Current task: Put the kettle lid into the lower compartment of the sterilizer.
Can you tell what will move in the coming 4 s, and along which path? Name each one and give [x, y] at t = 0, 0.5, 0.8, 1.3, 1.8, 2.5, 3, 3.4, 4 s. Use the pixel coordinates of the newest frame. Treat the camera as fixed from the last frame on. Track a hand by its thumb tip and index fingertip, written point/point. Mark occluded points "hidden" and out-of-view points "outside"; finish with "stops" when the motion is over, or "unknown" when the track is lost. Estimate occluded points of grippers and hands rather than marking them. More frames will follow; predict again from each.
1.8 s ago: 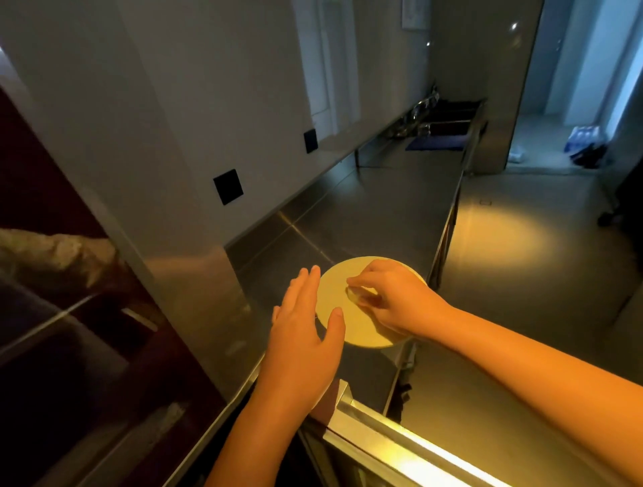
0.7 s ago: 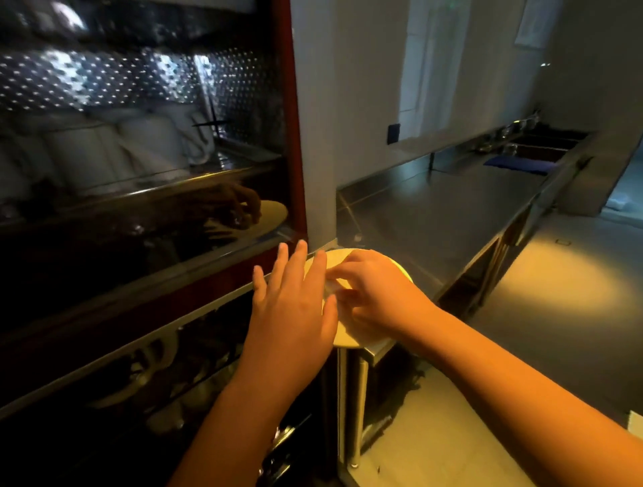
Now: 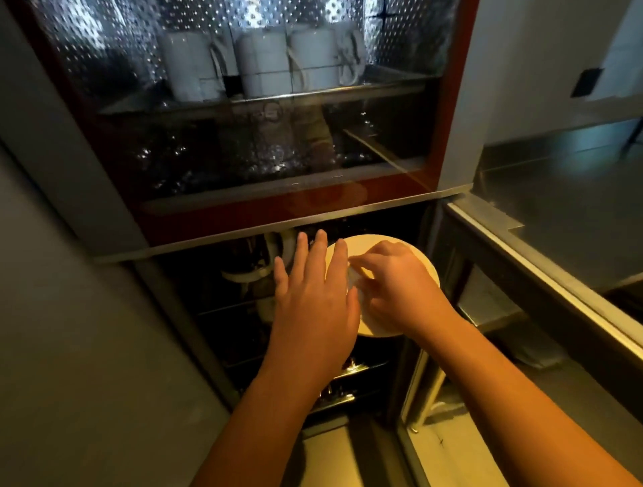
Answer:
white round kettle lid: [380, 285] [352, 287] [342, 277] [342, 255] [346, 246] stops
left hand: [355, 282]/[343, 237] [328, 286]/[322, 254] [328, 283]/[319, 253] [329, 270]/[320, 248] [333, 266]/[329, 233] [334, 260]/[328, 239] [334, 259]/[325, 236] [339, 262]/[330, 236] [358, 284]/[346, 265]
right hand: [353, 274]/[341, 246] [336, 281]/[329, 267] [334, 269]/[326, 255] [334, 247]/[327, 235] [340, 242]/[335, 233] [335, 243]/[331, 237] [332, 246]/[334, 235] [337, 260]/[338, 241] [360, 290]/[364, 258]

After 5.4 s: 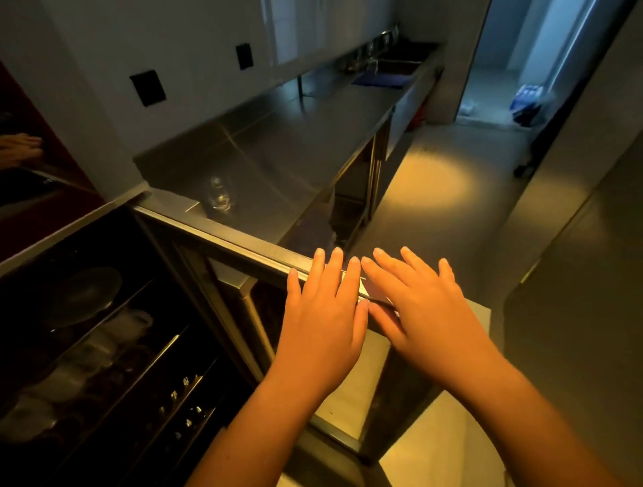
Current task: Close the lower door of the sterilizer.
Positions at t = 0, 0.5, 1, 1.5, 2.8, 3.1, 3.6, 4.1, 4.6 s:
lower sterilizer door with glass panel: [281, 321] [281, 321] [280, 348] [274, 382] [178, 394] [165, 384] [152, 374] [133, 373] [135, 368]
left hand: [364, 304]/[347, 281] [399, 331]/[379, 302] [370, 390]/[342, 329] outside/[240, 408] unknown
right hand: [359, 312]/[362, 271] [413, 312]/[394, 270] [373, 396]/[364, 329] outside/[236, 439] outside outside outside outside outside

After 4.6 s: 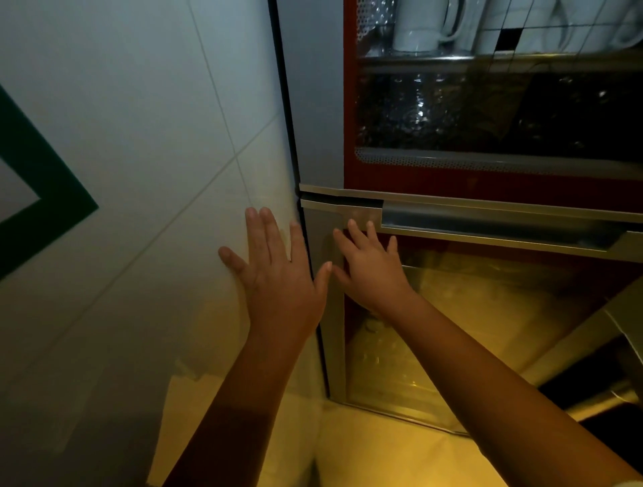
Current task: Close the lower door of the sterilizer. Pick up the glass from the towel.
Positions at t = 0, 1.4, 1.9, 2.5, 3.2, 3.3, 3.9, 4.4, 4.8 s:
lower sterilizer door with glass panel: [477, 326] [422, 291] [422, 291] hidden hidden hidden hidden hidden hidden
left hand: [328, 251]/[290, 205] [605, 348]/[617, 297] outside unknown
right hand: [330, 261]/[335, 221] [640, 375]/outside outside unknown

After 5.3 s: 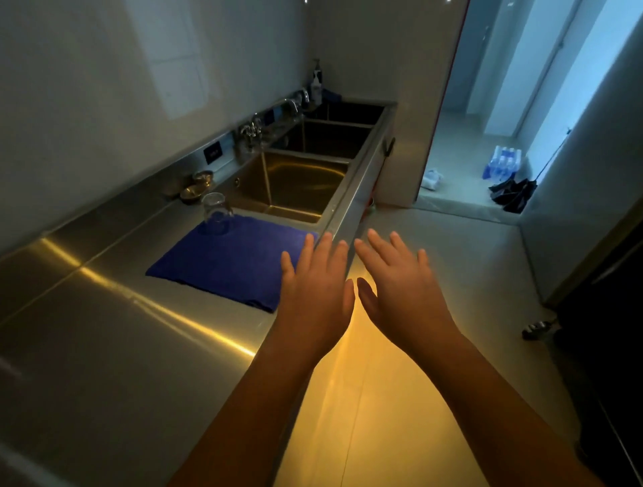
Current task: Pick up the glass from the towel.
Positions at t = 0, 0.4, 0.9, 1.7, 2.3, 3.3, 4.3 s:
clear wide-mouthed drinking glass: [216, 212] [216, 212] [216, 212] [216, 212] [216, 212] [234, 205] [224, 250]
left hand: [351, 274]/[341, 228] [313, 205]/[301, 177] [241, 190]/[228, 167] [223, 212]/[200, 196] [220, 214]/[191, 201] [244, 216]/[222, 201] [234, 263]/[210, 246]
right hand: [354, 283]/[356, 239] [316, 212]/[311, 178] [246, 187]/[234, 162] [222, 206]/[202, 188] [220, 216]/[193, 197] [245, 206]/[225, 189] [241, 252]/[220, 236]

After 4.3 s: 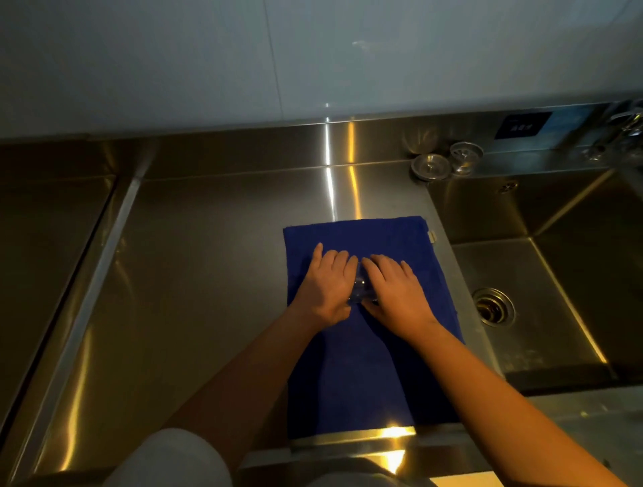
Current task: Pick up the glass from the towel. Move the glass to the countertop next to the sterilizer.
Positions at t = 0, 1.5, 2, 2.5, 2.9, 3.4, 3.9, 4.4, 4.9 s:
clear wide-mouthed drinking glass: [362, 283] [321, 290] [257, 295] [204, 319] [205, 323] [204, 321] [169, 287] [128, 283] outside
left hand: [342, 317]/[344, 270] [320, 316]/[300, 254] [253, 322]/[233, 261] [196, 353]/[181, 289] [197, 359]/[175, 293] [169, 344]/[166, 309] [108, 314]/[162, 307] [45, 326]/[142, 305] outside/[0, 395]
right hand: [369, 310]/[368, 269] [300, 322]/[329, 262] [230, 332]/[259, 265] [171, 358]/[207, 287] [174, 368]/[210, 291] [176, 361]/[205, 292] [143, 333]/[162, 255] [90, 338]/[119, 243] outside

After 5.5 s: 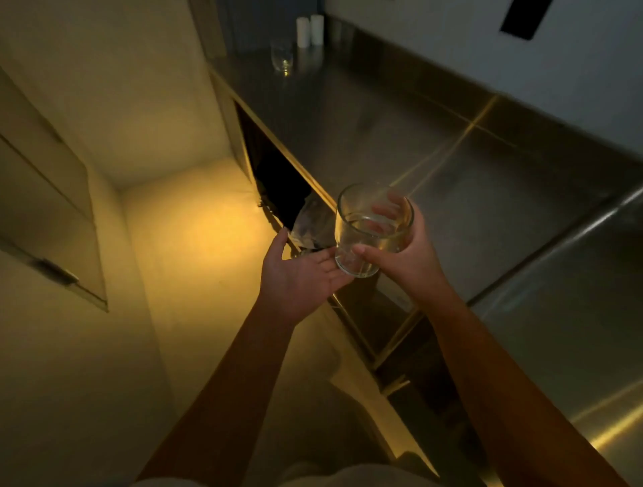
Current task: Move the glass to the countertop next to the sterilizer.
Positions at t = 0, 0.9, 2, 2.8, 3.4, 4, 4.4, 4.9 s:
clear wide-mouthed drinking glass: [372, 228] [238, 89] [132, 39] [194, 10] [214, 18] [224, 31] [233, 35] [235, 36]
left hand: [292, 224]/[351, 250] [190, 104]/[238, 120] [101, 50]/[142, 66] [176, 14]/[199, 30] [196, 9]/[211, 28] [210, 21]/[219, 46] [216, 22]/[226, 47] [219, 25]/[229, 47]
right hand: [345, 250]/[384, 193] [225, 101]/[243, 71] [123, 49]/[137, 26] [183, 15]/[202, 3] [202, 21]/[224, 12] [213, 29]/[237, 28] [223, 35]/[245, 32] [225, 37]/[245, 33]

